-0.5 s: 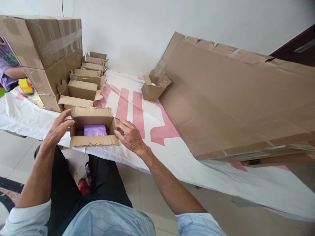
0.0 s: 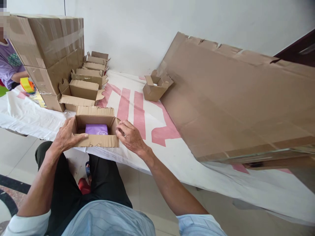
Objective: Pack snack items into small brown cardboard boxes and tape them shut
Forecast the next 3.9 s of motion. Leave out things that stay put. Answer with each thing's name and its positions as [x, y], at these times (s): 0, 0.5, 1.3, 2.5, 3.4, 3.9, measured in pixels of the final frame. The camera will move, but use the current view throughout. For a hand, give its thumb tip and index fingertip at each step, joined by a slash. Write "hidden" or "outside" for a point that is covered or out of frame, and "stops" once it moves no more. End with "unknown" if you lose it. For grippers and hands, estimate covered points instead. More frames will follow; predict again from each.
small brown cardboard box with torn flaps: [96, 128] [96, 128] [95, 133] [94, 135] [97, 135] [110, 129]
purple packet: [96, 130] [96, 130] [97, 134] [94, 135] [107, 120] [105, 118]
left hand: [86, 134]/[79, 118] [88, 136]/[80, 134] [92, 147]/[85, 141] [94, 147]/[86, 134] [93, 137]/[86, 118] [92, 133]/[85, 109]
right hand: [117, 130]/[114, 132] [114, 131]/[112, 132] [105, 133]/[108, 135] [95, 132]/[103, 132] [116, 116]/[120, 112] [117, 113]/[118, 109]

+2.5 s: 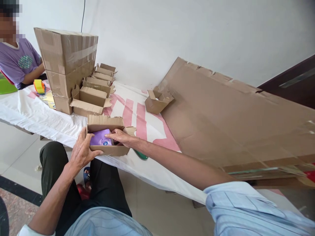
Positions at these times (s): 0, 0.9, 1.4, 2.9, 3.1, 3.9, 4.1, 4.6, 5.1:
small brown cardboard box with torn flaps: [107, 137] [110, 137] [128, 131] [128, 131] [128, 131] [128, 131] [128, 131] [128, 131] [119, 130]
purple packet: [101, 138] [117, 125] [115, 123] [115, 104] [113, 104] [117, 99] [119, 97] [120, 98] [125, 106]
left hand: [101, 150]/[94, 136] [100, 140]/[94, 121] [102, 135]/[96, 113] [115, 109]/[110, 108] [115, 108]/[108, 108] [116, 104]/[109, 103] [117, 103]/[111, 101] [118, 105]/[112, 100] [111, 124]/[111, 114]
right hand: [103, 136]/[109, 136] [126, 122]/[128, 119] [128, 120]/[127, 116] [124, 105]/[120, 101] [121, 104]/[116, 102] [127, 100]/[121, 95] [131, 97]/[124, 90] [131, 100]/[125, 92] [128, 110]/[129, 104]

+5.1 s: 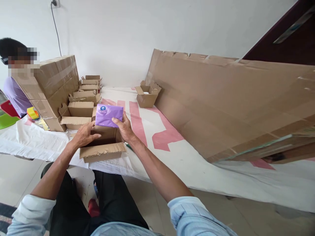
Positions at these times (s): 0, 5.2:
purple packet: [109, 115] [84, 126]
left hand: [101, 135]/[100, 125] [80, 128]/[79, 125]

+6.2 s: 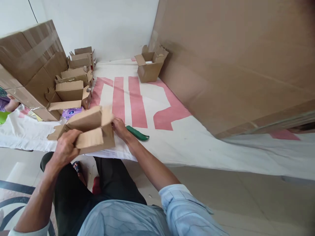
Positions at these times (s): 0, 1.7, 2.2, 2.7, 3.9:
small brown cardboard box with torn flaps: [91, 131] [113, 128] [100, 135] [96, 138] [95, 137]
small blue and white sticker: hidden [100, 126] [91, 143] [87, 144] [79, 145]
left hand: [80, 146]/[85, 139] [89, 143]/[79, 135] [94, 155]/[84, 138] [90, 156]/[82, 139] [82, 149]/[80, 148]
right hand: [108, 116]/[104, 122] [122, 136]/[119, 134] [115, 137]/[123, 116] [103, 145]/[105, 136] [99, 149]/[101, 145]

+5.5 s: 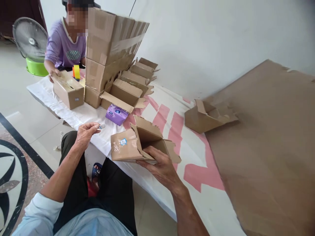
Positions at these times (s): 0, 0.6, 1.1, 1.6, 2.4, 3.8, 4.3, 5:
small brown cardboard box with torn flaps: [139, 144] [141, 145] [140, 148] [141, 146] [146, 144] [149, 143] [150, 143] [144, 146]
small taped-shut cardboard box: [68, 90] [68, 90] [68, 90] [73, 97] [79, 105] [66, 108] [68, 109] [58, 99]
small blue and white sticker: [100, 127] [73, 77] hidden hidden hidden hidden hidden hidden
left hand: [100, 125]/[97, 127] [75, 79]/[72, 77] unknown
right hand: [136, 156]/[140, 158] [137, 155]/[140, 156] [144, 160]/[139, 153] [145, 158]/[140, 153] [151, 158]/[147, 155] [152, 157]/[149, 156] [152, 156]/[148, 155] [134, 155]/[135, 153]

